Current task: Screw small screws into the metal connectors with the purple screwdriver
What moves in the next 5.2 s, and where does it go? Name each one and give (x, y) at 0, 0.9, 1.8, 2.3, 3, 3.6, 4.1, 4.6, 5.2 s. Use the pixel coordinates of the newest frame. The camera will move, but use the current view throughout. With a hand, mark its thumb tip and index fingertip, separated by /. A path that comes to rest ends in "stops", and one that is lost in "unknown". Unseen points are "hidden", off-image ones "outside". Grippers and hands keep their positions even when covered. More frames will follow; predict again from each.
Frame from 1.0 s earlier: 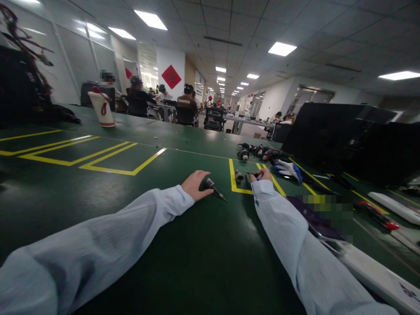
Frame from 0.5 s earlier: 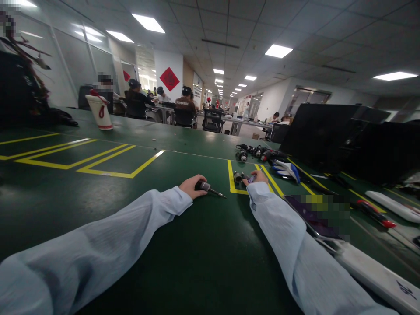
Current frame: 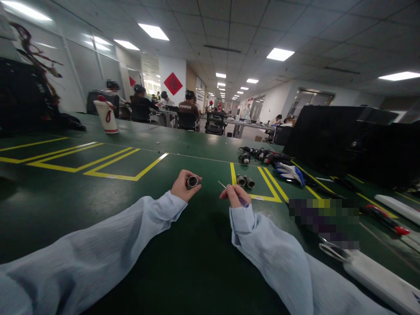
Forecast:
purple screwdriver: (236, 196) (216, 211) (221, 203) stops
metal connector with a thin tip: (192, 181) (194, 201) (195, 203) (196, 204) (197, 204) stops
left hand: (200, 186)/(195, 178) (201, 205)/(198, 204) (203, 207)/(200, 206) (204, 207)/(201, 207) (204, 208)/(201, 206) (206, 208)/(202, 205) (204, 207)/(200, 203) stops
right hand: (228, 186)/(223, 196) (203, 205)/(203, 211) (210, 201)/(206, 208) (210, 201)/(207, 208) (211, 202)/(208, 208) stops

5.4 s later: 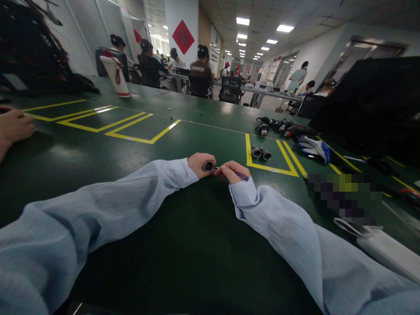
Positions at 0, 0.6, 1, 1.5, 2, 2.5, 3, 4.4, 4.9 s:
purple screwdriver: (235, 173) (236, 170) (236, 169) (234, 168) (228, 180) (226, 183) (225, 184) (232, 177) (236, 170)
right hand: (221, 167)/(217, 173) (224, 165)/(224, 171) (225, 164)/(222, 171) (224, 164)/(223, 170) (215, 173)/(211, 177) (215, 175)/(211, 180) (214, 177)/(209, 181) (220, 170)/(216, 179) (224, 163)/(222, 171)

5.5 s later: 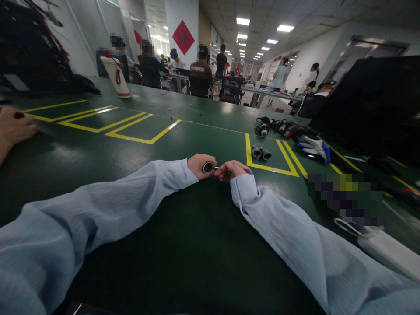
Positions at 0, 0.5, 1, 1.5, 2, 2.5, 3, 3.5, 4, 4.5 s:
metal connector with a thin tip: (207, 167) (207, 168) (207, 167) (208, 167) (209, 180) (210, 181) (209, 170) (209, 165) stops
left hand: (215, 173)/(213, 171) (215, 173)/(212, 172) (216, 173)/(212, 171) (219, 178)/(213, 170) (216, 183)/(217, 185) (220, 190)/(216, 185) (216, 178)/(214, 172) (214, 171)/(215, 169) stops
right hand: (223, 163)/(221, 170) (222, 162)/(221, 171) (223, 164)/(220, 170) (230, 161)/(228, 168) (234, 158)/(239, 175) (238, 154)/(238, 167) (225, 165)/(224, 171) (223, 160)/(223, 166) (222, 159)/(222, 164) (220, 160)/(220, 163)

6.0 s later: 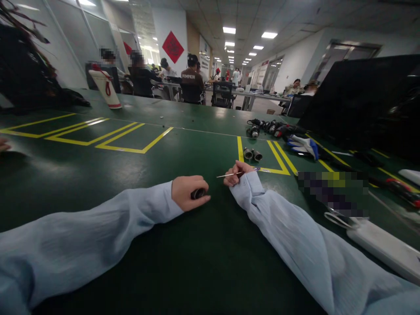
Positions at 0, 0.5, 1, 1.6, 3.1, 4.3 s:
purple screwdriver: (241, 172) (243, 181) (246, 181) (242, 190) (239, 192) (237, 225)
metal connector with a thin tip: (198, 193) (184, 202) (181, 190) (193, 202) (198, 204) (205, 201)
left hand: (209, 198)/(205, 195) (214, 241)/(208, 230) (206, 228)/(209, 219) (193, 208)/(203, 202) (195, 210)/(208, 197) (206, 206)/(210, 194)
right hand: (235, 161)/(238, 174) (237, 168)/(239, 182) (230, 178)/(231, 175) (228, 190)/(226, 199) (219, 188)/(221, 209) (214, 215)/(208, 222)

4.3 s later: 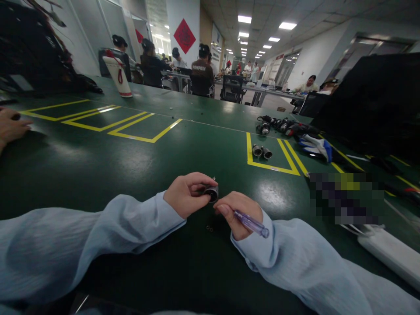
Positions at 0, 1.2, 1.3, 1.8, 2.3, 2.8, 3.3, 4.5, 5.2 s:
purple screwdriver: (244, 220) (240, 224) (241, 225) (241, 223) (241, 224) (245, 205) (237, 210) (237, 235) (245, 206)
right hand: (221, 208)/(214, 214) (217, 211)/(212, 216) (217, 211)/(212, 215) (219, 211)/(213, 215) (217, 211)/(211, 214) (222, 204)/(224, 229) (213, 212)/(220, 236) (216, 216)/(215, 218) (221, 206)/(226, 231)

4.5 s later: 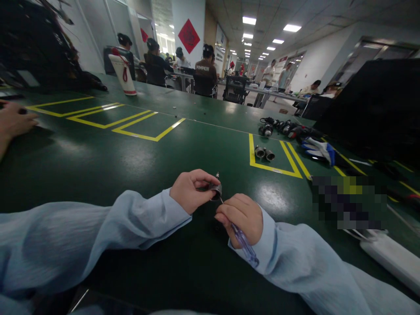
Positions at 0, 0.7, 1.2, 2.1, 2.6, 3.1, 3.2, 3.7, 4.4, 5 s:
purple screwdriver: (240, 235) (248, 207) (240, 206) (247, 217) (241, 227) (241, 230) (240, 230) (240, 230) (253, 207) (242, 154)
metal connector with a thin tip: (215, 191) (213, 189) (213, 189) (216, 188) (215, 190) (215, 191) (215, 190) (215, 190) (209, 165) (212, 143)
left hand: (218, 194)/(220, 186) (217, 192)/(219, 182) (217, 193)/(220, 181) (217, 194)/(222, 180) (217, 192)/(223, 185) (216, 192)/(223, 185) (216, 192)/(223, 185) (217, 190)/(223, 184) (211, 166)/(213, 158) (218, 151)/(217, 141)
right hand: (219, 215)/(217, 218) (223, 205)/(228, 230) (218, 205)/(223, 229) (225, 204)/(218, 208) (219, 209)/(214, 211) (218, 210)/(214, 209) (217, 210)/(213, 209) (219, 209)/(213, 209) (230, 192)/(223, 193) (231, 151)/(233, 149)

